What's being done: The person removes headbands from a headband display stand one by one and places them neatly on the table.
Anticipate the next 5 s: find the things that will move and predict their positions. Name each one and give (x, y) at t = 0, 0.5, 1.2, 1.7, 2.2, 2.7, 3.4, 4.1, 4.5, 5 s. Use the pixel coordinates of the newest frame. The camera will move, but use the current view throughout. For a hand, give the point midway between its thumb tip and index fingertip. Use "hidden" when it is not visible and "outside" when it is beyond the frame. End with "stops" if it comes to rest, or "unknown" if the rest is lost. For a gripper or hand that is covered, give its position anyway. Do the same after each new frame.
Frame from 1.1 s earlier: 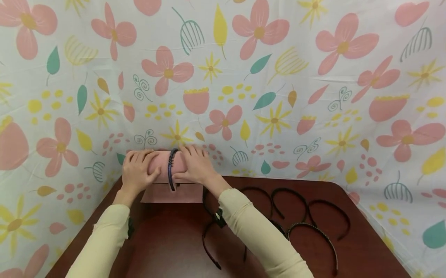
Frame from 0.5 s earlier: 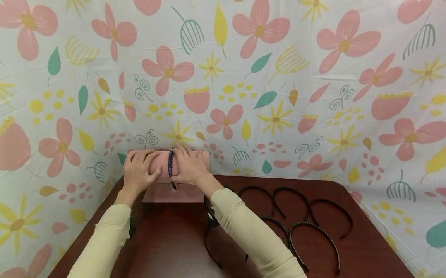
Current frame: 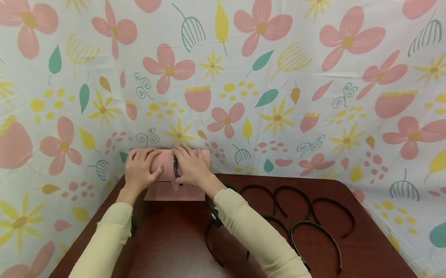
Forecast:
dark blue beaded headband: (176, 166) (185, 167) (196, 167) (211, 167) (224, 170) (236, 174) (255, 182) (278, 194) (298, 204) (318, 218)
right hand: (181, 165) (189, 166) (199, 166) (214, 168) (226, 172) (237, 175) (257, 183) (284, 193) (304, 201) (324, 216)

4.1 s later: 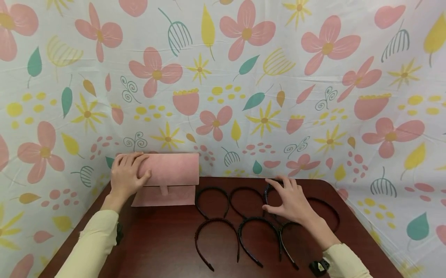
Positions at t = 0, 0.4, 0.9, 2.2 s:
dark blue beaded headband: (266, 195) (285, 204) (305, 216) hidden
right hand: (272, 193) (291, 201) (311, 215) unknown

